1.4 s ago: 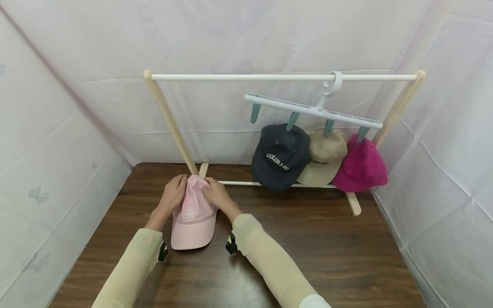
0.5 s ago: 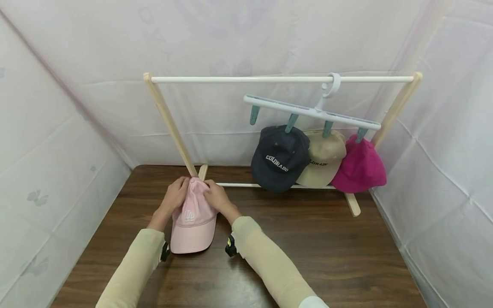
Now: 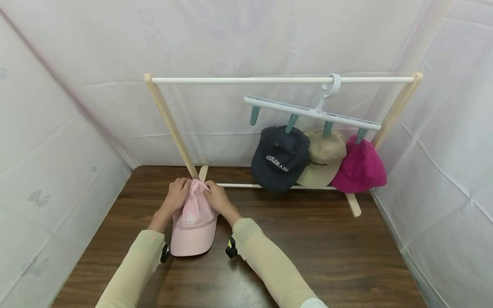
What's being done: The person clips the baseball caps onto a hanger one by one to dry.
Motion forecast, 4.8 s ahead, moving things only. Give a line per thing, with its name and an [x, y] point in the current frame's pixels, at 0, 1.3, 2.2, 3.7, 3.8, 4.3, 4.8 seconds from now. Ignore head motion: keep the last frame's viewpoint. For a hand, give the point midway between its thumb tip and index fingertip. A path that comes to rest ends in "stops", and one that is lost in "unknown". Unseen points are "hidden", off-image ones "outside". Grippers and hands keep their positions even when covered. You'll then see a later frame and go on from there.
light pink baseball cap: [193, 219] [202, 218] [216, 212] [227, 208] [228, 206] [230, 203] [233, 199]
left hand: [183, 180] [191, 177] [207, 183] [216, 184] [217, 183] [222, 178] [225, 174]
right hand: [196, 187] [202, 184] [217, 179] [225, 182] [224, 183] [228, 178] [232, 174]

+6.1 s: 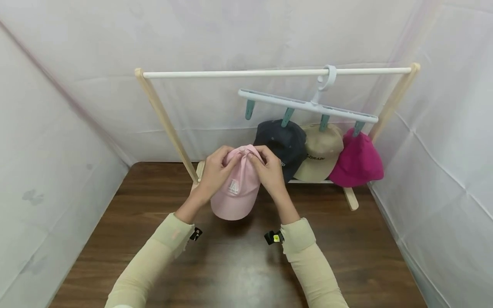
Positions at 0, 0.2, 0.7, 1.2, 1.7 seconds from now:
light pink baseball cap: [236, 184] [238, 183] [240, 175] [239, 167] [241, 162]
left hand: [234, 155] [236, 154] [237, 144] [239, 132] [238, 115]
right hand: [243, 152] [246, 151] [250, 144] [252, 137] [252, 133]

